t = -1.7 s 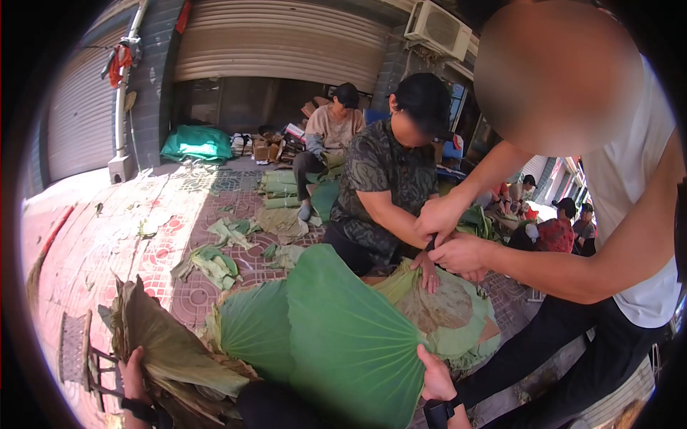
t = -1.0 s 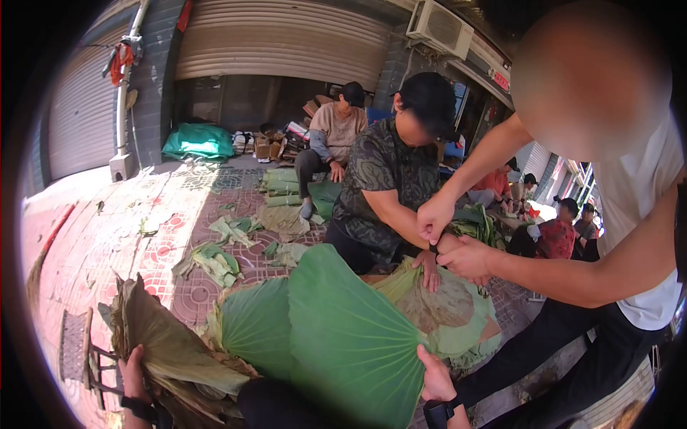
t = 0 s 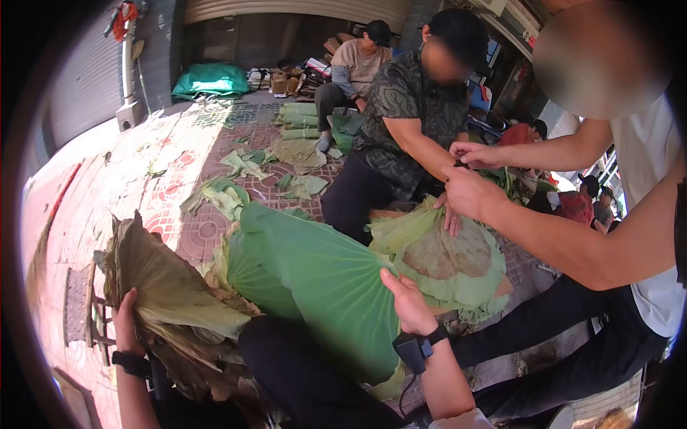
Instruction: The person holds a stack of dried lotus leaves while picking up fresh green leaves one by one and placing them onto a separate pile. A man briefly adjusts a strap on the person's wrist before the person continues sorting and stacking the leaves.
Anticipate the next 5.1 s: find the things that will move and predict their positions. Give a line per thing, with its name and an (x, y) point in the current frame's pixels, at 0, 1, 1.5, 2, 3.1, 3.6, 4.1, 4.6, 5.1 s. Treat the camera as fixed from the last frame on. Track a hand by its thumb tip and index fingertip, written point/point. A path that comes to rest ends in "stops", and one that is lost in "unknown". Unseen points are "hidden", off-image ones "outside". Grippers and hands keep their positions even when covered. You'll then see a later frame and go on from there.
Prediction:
large bright green lotus leaf: (331, 287) (331, 280) (333, 280) (335, 280) (316, 288) (322, 287) (348, 270) (461, 257) (487, 287)
right hand: (386, 271)/(373, 270) (382, 275)/(369, 269) (385, 278)/(371, 273) (390, 269)/(374, 269) (364, 264)/(365, 251) (375, 269)/(377, 258) (418, 263)/(406, 259) (553, 298)/(538, 288) (544, 312)/(537, 308)

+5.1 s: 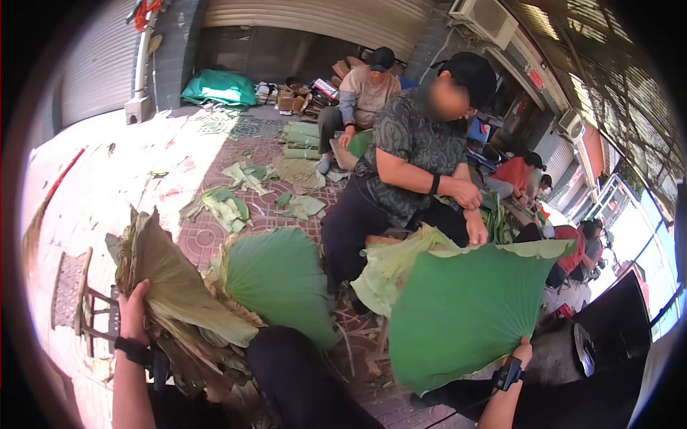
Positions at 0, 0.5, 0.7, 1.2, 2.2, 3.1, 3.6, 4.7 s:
bundle of dried brown lotus leaves: (175, 286) (167, 297) (170, 298) (179, 294) (171, 289) (131, 289) (134, 305) (174, 295)
large bright green lotus leaf: (472, 311) (496, 285) (475, 274) (475, 261) (424, 276) hidden hidden hidden
small folded green lotus leaf: hidden hidden hidden hidden hidden hidden (174, 309) (457, 300)
left hand: (145, 282)/(142, 276) (150, 281)/(149, 271) (148, 282)/(146, 276) (146, 284)/(144, 280) (142, 284)/(144, 280) (127, 291)/(128, 284) (119, 286)/(127, 286) (129, 275)/(143, 276)
right hand: (526, 334)/(520, 331) (545, 279)/(552, 277) (507, 258)/(513, 251) (457, 241)/(471, 240) (430, 249)/(444, 246) (143, 338)/(139, 282) (157, 281)/(154, 281) (487, 303)/(490, 288)

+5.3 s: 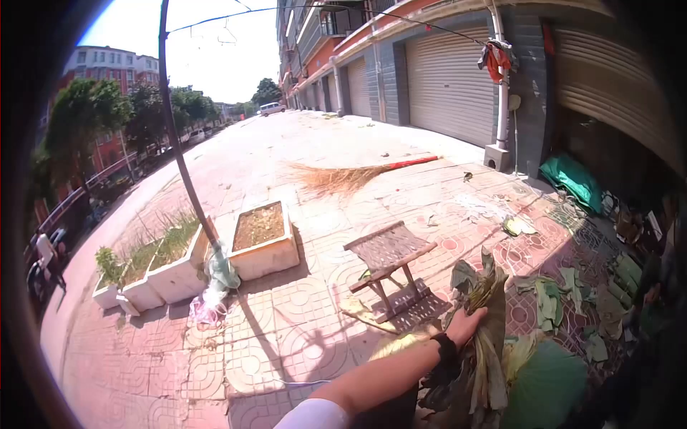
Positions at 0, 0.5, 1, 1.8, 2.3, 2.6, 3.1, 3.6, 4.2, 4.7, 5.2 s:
large green lotus leaf with pale underside: (547, 386) (547, 386) (547, 386) (547, 386) (547, 386) (553, 383) (595, 403) hidden hidden hidden hidden

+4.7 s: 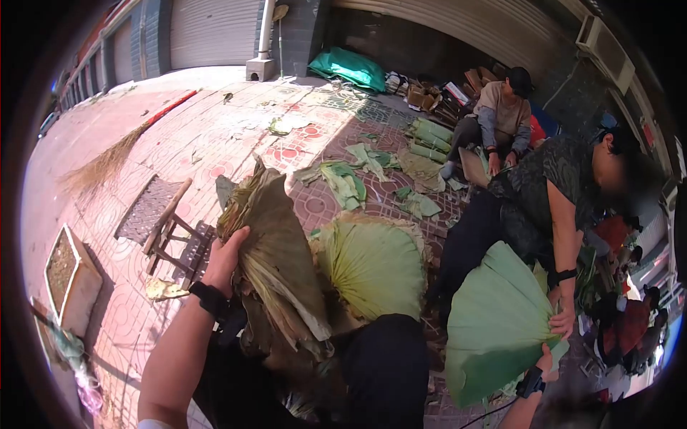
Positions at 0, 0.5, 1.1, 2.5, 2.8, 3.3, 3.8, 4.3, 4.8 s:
bundle of dried brown lotus leaves: (274, 257) (271, 258) (260, 245) (283, 260) (283, 264) (296, 264) (294, 265) (271, 259) (233, 249)
folded dark green lotus leaf with grey edge: hidden hidden hidden (321, 278) (420, 244) (533, 331) (531, 337) (556, 308) hidden
left hand: (247, 227)/(252, 232) (248, 229)/(249, 232) (261, 226)/(264, 234) (271, 244)/(280, 237) (247, 240)/(262, 242) (251, 234)/(267, 234) (243, 235)/(260, 234) (225, 231)/(243, 236) (216, 231)/(229, 237)
right hand: (544, 342)/(540, 337) (482, 291)/(499, 263) (261, 269)/(288, 227) (345, 230)/(331, 236) (482, 249)/(473, 235) (564, 334)/(559, 322) (561, 329)/(562, 325) (491, 304)/(484, 295) (350, 290)/(366, 258)

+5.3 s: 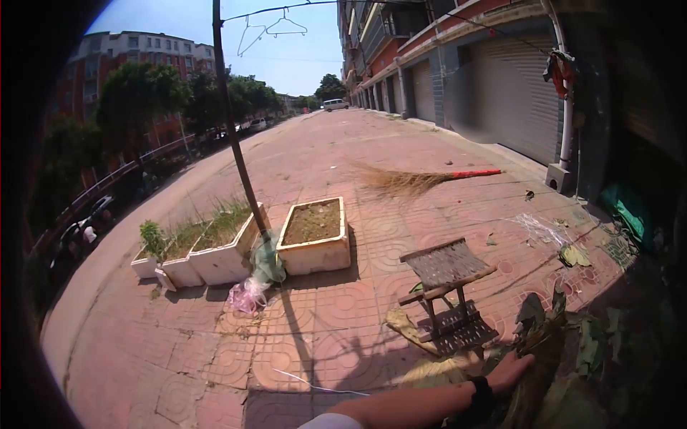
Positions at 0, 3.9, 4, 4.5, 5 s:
bundle of dried brown lotus leaves: (539, 359) (539, 381) (540, 388) (547, 390) (539, 389)
left hand: (534, 356)/(536, 363) (540, 357)/(539, 358) (544, 364)/(549, 366) (560, 377)/(558, 373) (547, 375)/(550, 368)

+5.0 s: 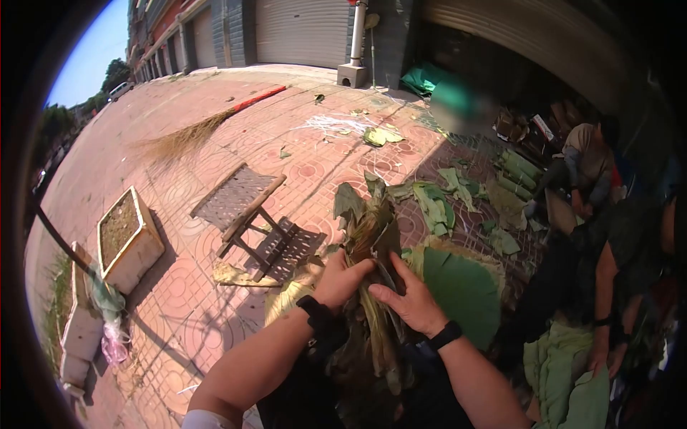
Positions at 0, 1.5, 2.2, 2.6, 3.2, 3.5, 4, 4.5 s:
bundle of dried brown lotus leaves: (374, 279) (389, 280) (379, 274) (385, 282) (372, 277) (363, 272) (355, 259) (353, 272)
dark grey-green lotus leaf: (391, 263) (563, 410) (567, 413) (565, 400) (606, 385) hidden hidden hidden
deep green fan-shaped lotus leaf: (459, 292) (459, 292) (459, 292) (459, 292) (459, 292) (459, 292) (458, 274) hidden
left hand: (372, 260)/(374, 250) (356, 247)/(360, 255) (340, 243)/(344, 245) (356, 253)/(355, 256) (344, 253)/(347, 257) (349, 256)/(349, 253) (341, 250)/(345, 248) (335, 248)/(334, 247)
right hand: (384, 280)/(393, 254) outside/(582, 427) outside/(595, 420) (604, 408)/(600, 399) (465, 338)/(489, 313) (421, 336)/(448, 294) (426, 323)/(439, 302) (521, 346)/(525, 335)

